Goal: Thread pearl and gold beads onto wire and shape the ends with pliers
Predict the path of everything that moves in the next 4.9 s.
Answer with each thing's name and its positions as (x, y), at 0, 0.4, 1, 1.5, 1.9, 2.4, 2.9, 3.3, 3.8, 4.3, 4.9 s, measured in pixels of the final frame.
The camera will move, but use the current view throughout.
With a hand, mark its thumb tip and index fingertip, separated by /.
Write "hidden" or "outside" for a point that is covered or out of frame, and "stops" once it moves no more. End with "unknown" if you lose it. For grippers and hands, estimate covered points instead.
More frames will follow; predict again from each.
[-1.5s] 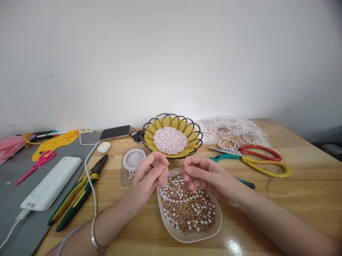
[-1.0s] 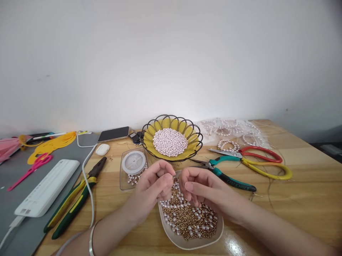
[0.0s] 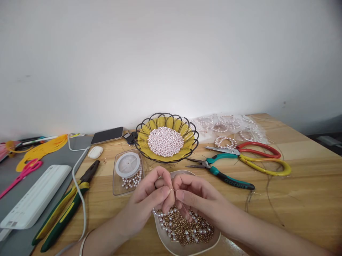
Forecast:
wire strung with pearl beads: (162, 214) (163, 215) (168, 211) (172, 209) (159, 203) (155, 197) (154, 198) (170, 214) (173, 212) stops
left hand: (171, 183)/(169, 191) (171, 185)/(168, 192) (176, 189)/(175, 196) (175, 190)/(173, 197) (183, 204)/(184, 207) (174, 189)/(177, 195) (175, 188)/(170, 198) (170, 187)/(165, 201) (170, 193)/(164, 203) (171, 191)/(163, 202) (172, 190)/(163, 202)
right hand: (174, 194)/(178, 200) (173, 192)/(178, 198) (175, 188)/(174, 184) (186, 177)/(185, 182) (184, 189)/(184, 190) (175, 190)/(175, 203) (171, 203)/(170, 208) (180, 173)/(184, 176) (183, 176)/(188, 175) (182, 178)/(188, 176) (182, 181)/(182, 174)

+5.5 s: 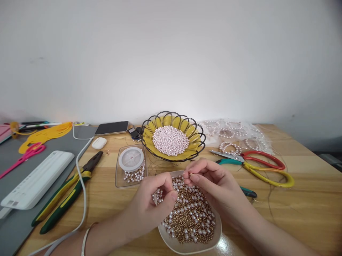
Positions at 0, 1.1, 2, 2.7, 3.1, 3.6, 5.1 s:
small gold end clasp: (190, 174) (189, 178) (189, 178) (190, 181) (188, 186) stops
left hand: (176, 191)/(167, 201) (175, 192)/(167, 203) (174, 192)/(167, 204) (173, 198)/(168, 209) (173, 192)/(167, 204) (174, 198)/(167, 208) (174, 198)/(166, 208)
right hand: (189, 175)/(192, 174) (188, 179)/(195, 184) (190, 178)/(198, 186) (193, 183)/(195, 188) (187, 185)/(184, 185) (189, 185)/(185, 181) (189, 183)/(185, 181)

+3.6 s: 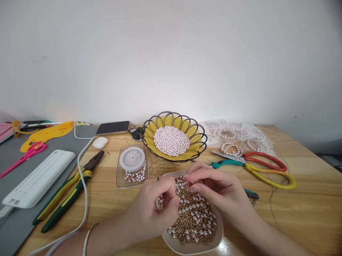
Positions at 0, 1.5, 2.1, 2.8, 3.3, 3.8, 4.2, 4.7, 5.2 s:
small gold end clasp: (189, 186) (189, 186) (186, 193) (184, 192) (182, 195) (182, 195) (183, 193) stops
left hand: (175, 199)/(169, 208) (175, 198)/(168, 209) (184, 196)/(180, 204) (179, 191)/(177, 201) (179, 194)/(174, 203) (179, 194)/(174, 206) (180, 194)/(175, 204) (178, 194)/(176, 204) (181, 196)/(182, 196)
right hand: (192, 185)/(187, 182) (191, 184)/(187, 181) (190, 193)/(187, 191) (188, 192)/(185, 190) (184, 196)/(181, 192) (183, 195)/(179, 194) (182, 191)/(185, 196) (183, 190)/(181, 194) (185, 191)/(190, 203)

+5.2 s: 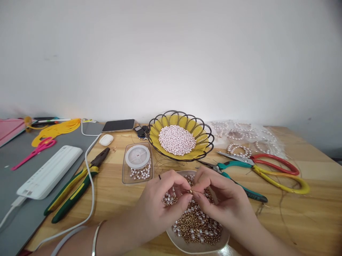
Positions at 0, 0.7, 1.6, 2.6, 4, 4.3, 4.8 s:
wire strung with pearl beads: (189, 205) (190, 204) (191, 204) (189, 203) (162, 191) (147, 183) (178, 199)
left hand: (188, 195)/(189, 194) (180, 197)/(182, 197) (182, 196)/(186, 202) (186, 194)/(185, 206) (144, 153)/(154, 164) (127, 130)/(132, 149) (187, 179)/(182, 193)
right hand: (192, 190)/(197, 202) (193, 191)/(201, 204) (197, 192)/(206, 205) (194, 187)/(192, 194) (177, 220)/(181, 233) (181, 203)/(187, 216) (195, 200)/(197, 211)

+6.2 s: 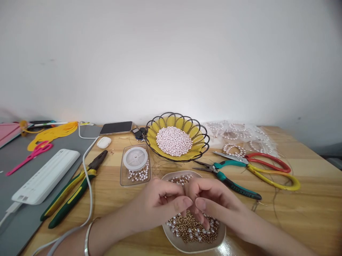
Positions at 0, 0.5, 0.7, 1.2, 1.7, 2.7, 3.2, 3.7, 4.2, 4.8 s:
wire strung with pearl beads: (181, 186) (180, 186) (181, 186) (183, 186) (184, 188) (186, 190) (186, 190) (186, 190) (187, 192) (187, 197)
left hand: (191, 202)/(178, 217) (195, 210)/(168, 216) (187, 199)/(173, 216) (185, 194)/(173, 215) (189, 189)/(171, 213) (186, 190)/(171, 215) (185, 190)/(171, 214) (186, 191)/(171, 215) (185, 191)/(172, 214) (186, 194)/(173, 215)
right hand: (193, 200)/(198, 211) (192, 191)/(198, 208) (193, 193)/(200, 210) (193, 195)/(194, 206) (196, 191)/(199, 191) (195, 191)/(198, 196) (193, 191)/(197, 196) (193, 191)/(198, 198) (194, 192)/(200, 202) (198, 204)/(203, 216)

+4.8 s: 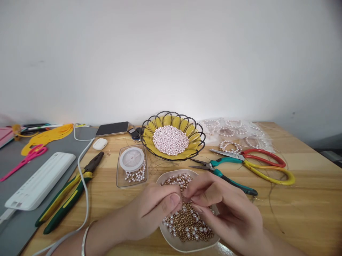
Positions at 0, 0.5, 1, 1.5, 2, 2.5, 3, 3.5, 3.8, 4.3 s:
left hand: (181, 193)/(169, 216) (180, 194)/(169, 217) (181, 196)/(172, 216) (181, 200)/(171, 220) (181, 202)/(171, 220) (180, 202)/(171, 220) (181, 203)/(171, 221) (180, 202)/(171, 222) (179, 206)/(172, 225) (185, 198)/(174, 220)
right hand: (193, 203)/(197, 216) (193, 203)/(195, 215) (194, 196)/(200, 207) (187, 199)/(198, 207) (187, 198)/(198, 206) (187, 198)/(196, 202) (187, 198)/(197, 204) (187, 199)/(192, 202) (185, 200)/(188, 202) (182, 207)/(188, 202)

